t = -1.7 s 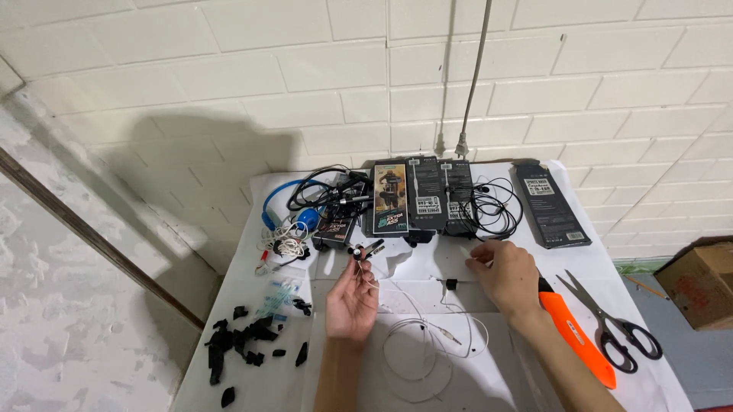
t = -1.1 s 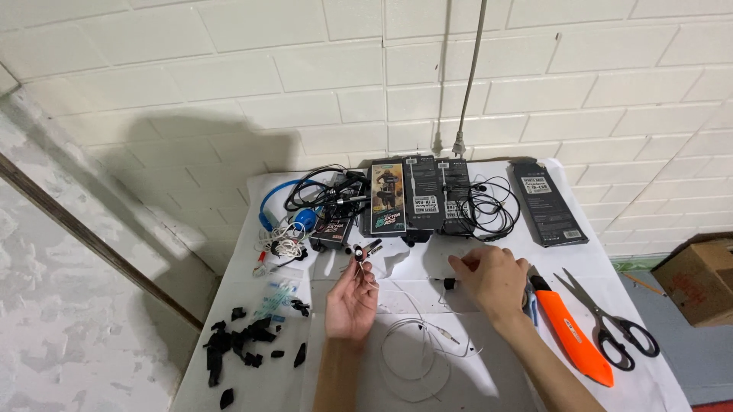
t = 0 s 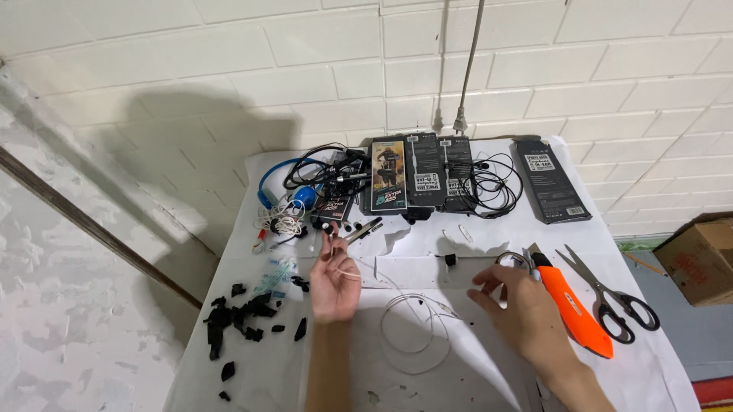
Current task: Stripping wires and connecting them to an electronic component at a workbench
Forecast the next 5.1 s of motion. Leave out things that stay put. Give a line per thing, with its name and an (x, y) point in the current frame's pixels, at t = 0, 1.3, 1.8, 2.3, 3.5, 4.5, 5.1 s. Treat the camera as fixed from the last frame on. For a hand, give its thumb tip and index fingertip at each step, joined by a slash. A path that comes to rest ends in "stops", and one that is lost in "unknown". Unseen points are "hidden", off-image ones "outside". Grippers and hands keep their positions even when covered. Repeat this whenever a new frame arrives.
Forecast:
white wired earphones: (399, 300) (391, 301) (393, 302) (395, 304) (403, 307) (395, 318) (397, 317)
strip of black tape: (329, 225) (339, 229) (340, 229) (372, 237) (387, 243) (379, 241) (378, 241)
left hand: (328, 241)/(334, 224) (333, 244)/(345, 226) (336, 245)/(338, 236) (364, 241)/(369, 237) (380, 245)/(389, 240) (370, 248)/(382, 238) (370, 247)/(382, 238)
right hand: (471, 295)/(473, 287) (423, 296)/(417, 293) (420, 295)/(423, 293) (431, 288)/(440, 283) (436, 273)/(436, 269) (427, 322)/(416, 293) (426, 316)/(422, 317)

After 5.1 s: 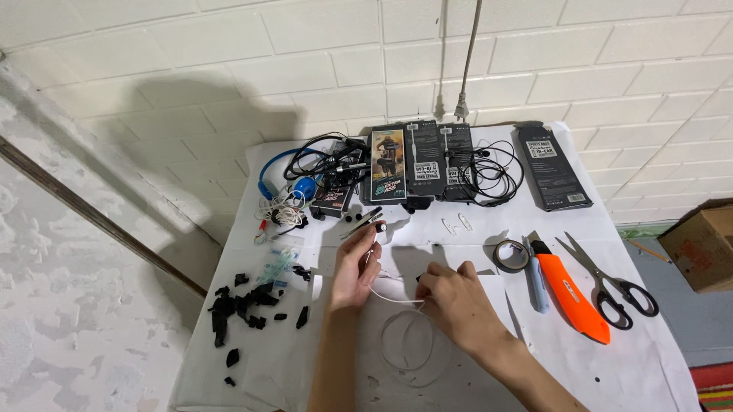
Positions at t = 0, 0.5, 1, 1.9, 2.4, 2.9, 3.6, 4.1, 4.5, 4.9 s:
white wired earphones: (397, 301) (396, 299) (397, 311) (405, 301) (410, 305) (407, 305) (414, 307) (417, 303) stops
strip of black tape: (379, 227) (379, 227) (385, 228) (383, 227) (385, 229) (387, 229) (396, 234) (409, 238) (424, 253) (417, 251)
left hand: (371, 233)/(383, 224) (373, 229)/(382, 225) (380, 233)/(381, 226) (377, 229)/(390, 224) (378, 233)/(389, 227) (378, 231)/(393, 228) (389, 242)/(397, 230) (403, 243)/(410, 237) (420, 263)/(420, 247) (411, 254)/(418, 241)
right hand: (426, 301)/(423, 301) (417, 294)/(417, 288) (426, 286)/(421, 287) (289, 313)/(265, 291) (481, 309)/(479, 301) (476, 309)/(471, 313) (441, 303)/(455, 287) (452, 269)/(451, 263) (421, 261)/(428, 245) (456, 256)/(451, 248)

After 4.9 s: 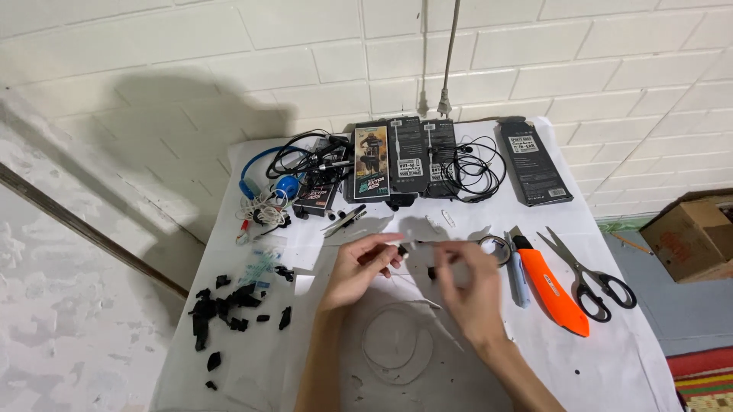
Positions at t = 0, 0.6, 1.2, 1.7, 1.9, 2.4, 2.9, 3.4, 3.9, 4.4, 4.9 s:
orange utility knife: (549, 285) (550, 282) (484, 278) (448, 282) (451, 280) (449, 279) (449, 280) (452, 276) (452, 274) (447, 277) (456, 270)
strip of black tape: (402, 251) (414, 251) (413, 244) (399, 237) (396, 237) (398, 240) stops
left hand: (396, 254)/(403, 240) (406, 260)/(408, 248) (412, 255)/(414, 243) (395, 246)/(402, 238) (393, 248)/(399, 238) (395, 249)/(403, 240) (396, 246)/(406, 251) (398, 250)/(408, 259) (403, 252)/(413, 256) (398, 249)/(397, 233) (399, 245)/(405, 239)
right hand: (441, 255)/(436, 248) (527, 288)/(550, 270) (470, 272)/(470, 288) (437, 287)/(438, 258) (443, 283)/(443, 254) (441, 283)/(442, 255) (439, 283)/(441, 257) (441, 279)/(443, 250) (444, 277)/(446, 249) (438, 279)/(440, 256) (445, 270)/(449, 250)

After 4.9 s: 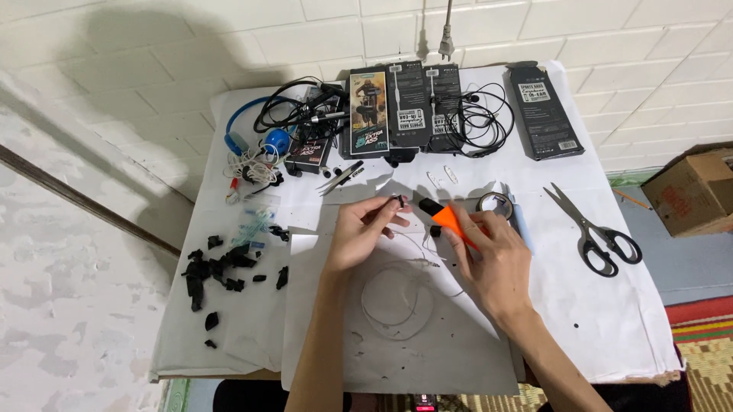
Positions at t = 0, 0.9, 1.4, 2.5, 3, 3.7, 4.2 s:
orange utility knife: (459, 230) (454, 245) (456, 243) (454, 240) (453, 240) (465, 231) (553, 219)
right hand: (447, 230)/(451, 208) (437, 246)/(450, 224) (440, 243)/(452, 222) (440, 246)/(451, 222) (442, 242)/(452, 221) (452, 233)/(466, 215) (538, 209)/(565, 201)

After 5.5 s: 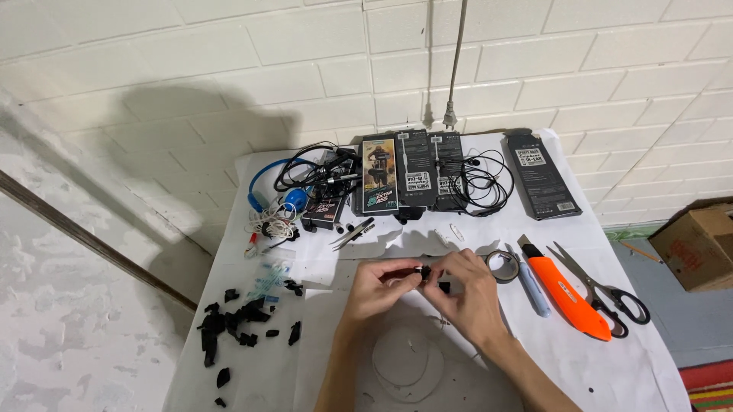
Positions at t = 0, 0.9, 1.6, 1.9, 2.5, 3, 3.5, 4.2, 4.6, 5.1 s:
orange utility knife: (565, 293) (565, 293) (565, 293) (565, 293) (565, 293) (565, 293) (565, 293) (565, 293) (553, 281) (547, 275)
strip of black tape: (424, 272) (421, 266) (423, 264) (421, 264) (427, 265) hidden hidden hidden (281, 318) (281, 318)
left hand: (419, 277)/(422, 263) (417, 275)/(420, 259) (417, 267)/(419, 255) (411, 262)/(419, 257) (415, 266)/(422, 262) (416, 268)/(419, 252) (425, 284)/(423, 255) (420, 278)/(417, 261) (418, 270)/(409, 253) (404, 266)/(405, 248)
right hand: (429, 279)/(429, 280) (431, 270)/(432, 268) (428, 272)/(429, 268) (431, 270)/(433, 268) (418, 274)/(427, 256) (423, 274)/(422, 266) (449, 263)/(445, 260) (260, 325)/(278, 315) (523, 260)/(544, 252) (546, 277)/(519, 265)

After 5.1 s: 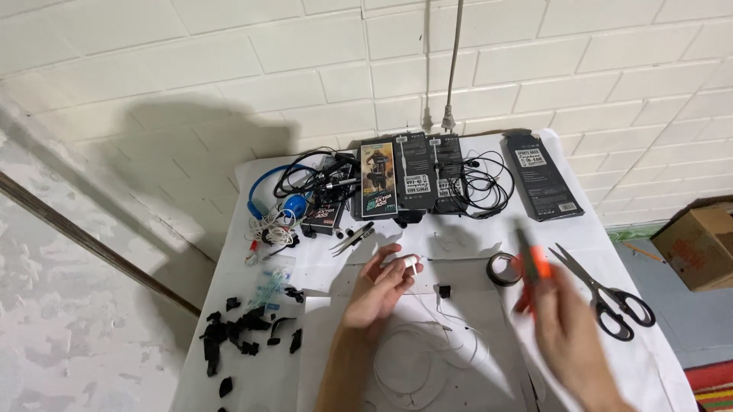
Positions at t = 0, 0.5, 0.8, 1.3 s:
orange utility knife: (542, 277) (459, 300) stops
right hand: (543, 279)/(516, 267) (454, 302)/(442, 292) (453, 301)/(440, 294) (454, 302)/(442, 302)

